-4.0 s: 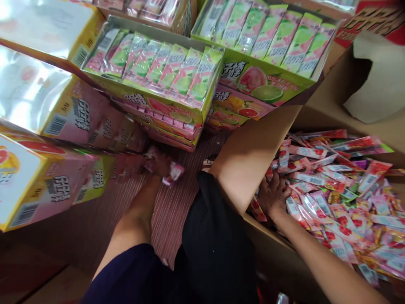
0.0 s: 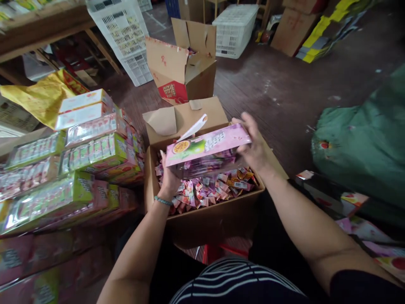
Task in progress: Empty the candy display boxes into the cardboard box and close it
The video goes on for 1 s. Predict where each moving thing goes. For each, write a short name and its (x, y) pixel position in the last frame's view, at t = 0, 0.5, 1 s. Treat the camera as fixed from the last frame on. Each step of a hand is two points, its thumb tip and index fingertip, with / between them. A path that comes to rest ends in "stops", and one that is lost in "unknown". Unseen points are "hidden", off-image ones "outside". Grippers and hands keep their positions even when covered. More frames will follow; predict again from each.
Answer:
purple passion fruit candy display box: (208, 150) (197, 153) (233, 121)
left hand: (165, 149)/(181, 144) (148, 147)/(169, 141) (194, 159)/(187, 148)
right hand: (244, 144)/(243, 110) (230, 154)/(232, 119) (270, 124)/(275, 109)

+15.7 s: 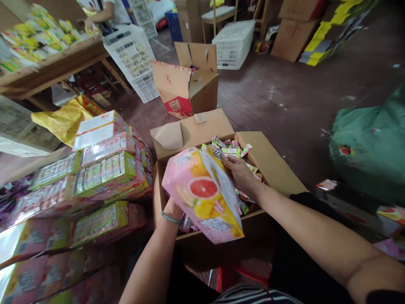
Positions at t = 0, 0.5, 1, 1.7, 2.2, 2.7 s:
pink and yellow grapefruit candy display box: (202, 193) (194, 177) (181, 163) (208, 156) (211, 156) (204, 159)
right hand: (217, 158)/(220, 164) (218, 161)/(219, 162) (202, 183)/(206, 161) (226, 171)/(225, 155) (235, 157)/(226, 146) (236, 159)/(226, 142)

